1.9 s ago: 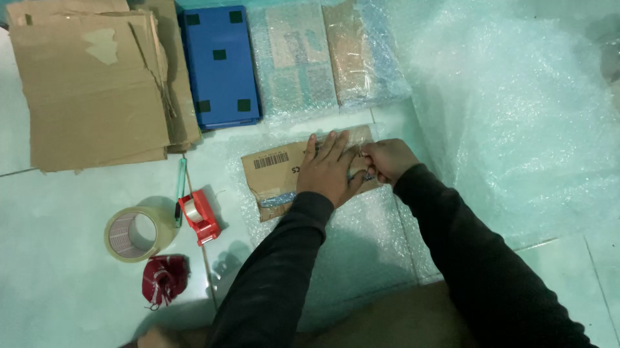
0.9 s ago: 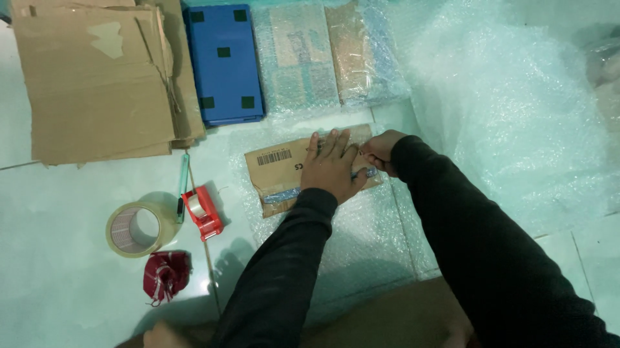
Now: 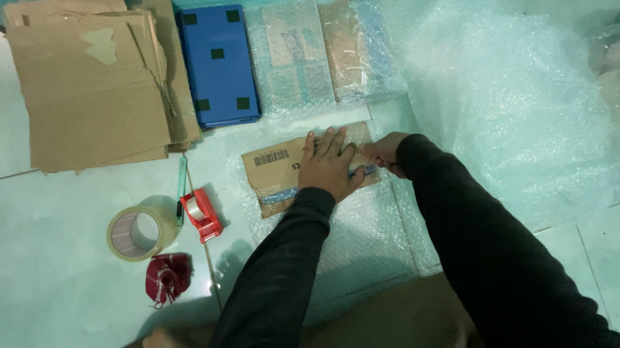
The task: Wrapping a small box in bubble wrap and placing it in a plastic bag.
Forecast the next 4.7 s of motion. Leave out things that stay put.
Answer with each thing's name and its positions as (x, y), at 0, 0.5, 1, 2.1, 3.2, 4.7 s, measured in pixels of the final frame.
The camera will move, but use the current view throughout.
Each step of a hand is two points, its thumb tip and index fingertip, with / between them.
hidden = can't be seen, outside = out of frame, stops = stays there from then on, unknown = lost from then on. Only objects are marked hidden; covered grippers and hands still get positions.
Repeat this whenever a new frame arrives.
red tape dispenser: (201, 215) (201, 215) (201, 215) (273, 184) (299, 175) (277, 170)
left hand: (364, 167)/(353, 145) (363, 164)/(352, 144) (327, 172)/(317, 147) (290, 188)/(257, 168) (272, 163)/(286, 155) (249, 161)/(264, 148)
right hand: (369, 159)/(381, 165) (368, 156)/(375, 167) (378, 159)/(380, 161) (293, 247)/(299, 204) (308, 189)/(306, 205) (298, 206)/(288, 216)

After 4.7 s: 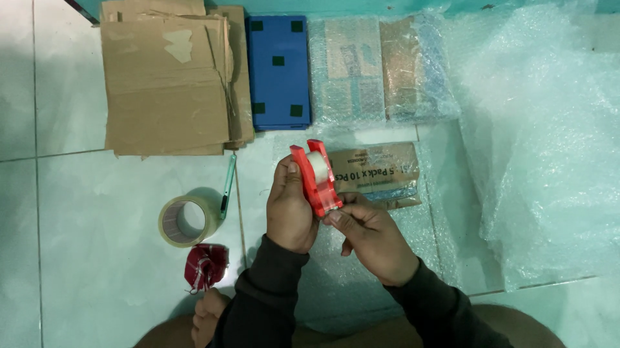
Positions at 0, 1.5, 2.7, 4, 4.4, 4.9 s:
small flat cardboard box: (360, 178) (360, 178) (347, 176) stops
bubble wrap sheet: (360, 237) (360, 237) (347, 227) stops
red tape dispenser: (317, 178) (245, 194) (240, 214) stops
left hand: (292, 167)/(307, 156) (262, 192)/(237, 199) (317, 194)/(304, 171) (309, 198)/(303, 168) stops
right hand: (334, 217)/(323, 224) (338, 189)/(352, 146) (330, 173)/(332, 135) (323, 177)/(335, 158) (326, 173)/(337, 159) (320, 174)/(336, 158)

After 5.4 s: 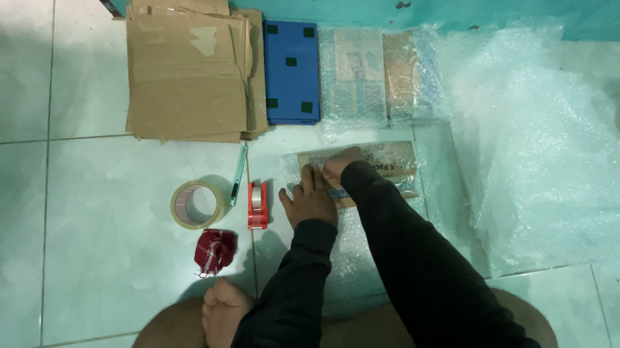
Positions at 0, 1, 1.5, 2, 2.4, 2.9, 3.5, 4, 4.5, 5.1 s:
small flat cardboard box: (358, 175) (358, 175) (357, 175) (360, 174) (355, 174) (364, 181) (379, 236) (379, 257) (366, 243) (358, 207)
bubble wrap sheet: (356, 227) (354, 227) (354, 227) (358, 228) (361, 224) (363, 223) (374, 254) (374, 254) (366, 249) (362, 220)
left hand: (325, 195)/(314, 169) (322, 193)/(314, 168) (322, 195)/(313, 169) (324, 198)/(314, 169) (329, 205)/(309, 171) (364, 288)/(355, 280) (378, 290)/(353, 273) (358, 286)/(350, 284) (376, 296)/(359, 270) (351, 269)/(344, 240)
right hand: (328, 181)/(333, 175) (332, 164)/(350, 157) (340, 164)/(357, 163) (334, 173)/(349, 168) (368, 198)/(351, 139) (370, 168)/(370, 142) (396, 242)/(385, 237) (395, 284)/(375, 233) (387, 270)/(353, 217) (379, 232)/(349, 183)

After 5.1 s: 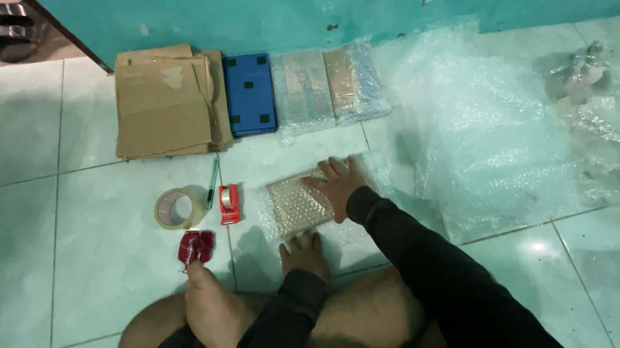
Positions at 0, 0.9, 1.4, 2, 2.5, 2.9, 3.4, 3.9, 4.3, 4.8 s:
small flat cardboard box: (318, 197) (315, 192) (319, 195) (337, 242) (333, 243) (338, 257) (328, 225) (321, 217) stops
bubble wrap sheet: (324, 209) (321, 204) (324, 207) (339, 247) (336, 252) (338, 260) (330, 226) (324, 217) stops
left hand: (319, 257)/(313, 232) (322, 267)/(314, 240) (318, 266)/(311, 244) (354, 285)/(341, 294) (309, 255)/(301, 247) (307, 253)/(306, 250) (305, 254)/(305, 244) (259, 222)/(255, 212) (221, 193)/(212, 194) (231, 180)/(225, 188)
right hand: (341, 219)/(306, 177) (326, 220)/(306, 169) (329, 212)/(307, 163) (349, 270)/(349, 258) (352, 253)/(332, 214) (355, 254)/(351, 241) (348, 260)/(336, 238) (325, 213)/(325, 207) (224, 205)/(253, 196) (234, 201)/(238, 197)

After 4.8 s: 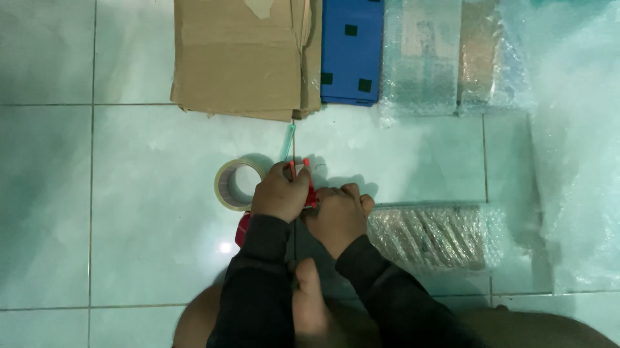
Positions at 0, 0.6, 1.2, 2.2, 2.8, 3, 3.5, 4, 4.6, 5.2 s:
red tape dispenser: (304, 184) (305, 178) (314, 168) (307, 162) (305, 168) (306, 166) (305, 165) (303, 168) (315, 165) (311, 153)
left hand: (308, 170)/(290, 168) (307, 166)/(288, 151) (298, 154)/(298, 135) (318, 168)/(282, 133) (285, 144)/(285, 141) (288, 143)/(283, 138) (291, 144)/(282, 135) (286, 143)/(281, 137) (299, 148)/(287, 141) (321, 213)/(311, 208)
right hand: (315, 205)/(316, 196) (321, 205)/(320, 188) (326, 190)/(322, 195) (324, 197)/(325, 206) (318, 195)/(319, 205) (320, 196)/(320, 204) (322, 194)/(320, 201) (314, 193)/(317, 196) (319, 197)/(351, 146) (388, 202)/(400, 173)

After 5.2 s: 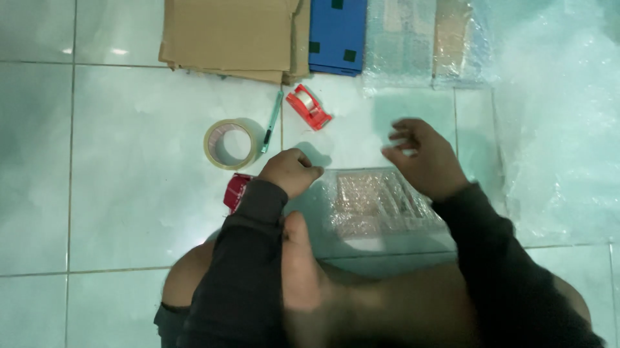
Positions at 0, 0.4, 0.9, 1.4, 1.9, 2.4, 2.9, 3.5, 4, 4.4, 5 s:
bubble wrap sheet: (387, 201) (387, 201) (387, 201) (389, 198) (386, 199) (391, 203) (387, 201) (385, 203) (381, 204) (375, 198) (381, 199)
left hand: (318, 168)/(306, 166) (364, 187)/(358, 167) (437, 205)/(430, 187) (415, 207)/(418, 196) (418, 215)/(416, 216) (429, 241)/(428, 228) (423, 230)/(425, 210) (419, 236)/(420, 205) (419, 236)/(420, 214) (416, 232)/(416, 205) (417, 252)/(428, 218)
right hand: (383, 154)/(394, 127) (448, 192)/(448, 184) (476, 205)/(475, 186) (469, 200)/(462, 196) (457, 199)/(453, 192) (457, 203)/(453, 198) (449, 211)/(443, 206) (441, 215)/(437, 190) (432, 208)/(434, 182) (426, 198)/(430, 175) (424, 213)/(438, 173)

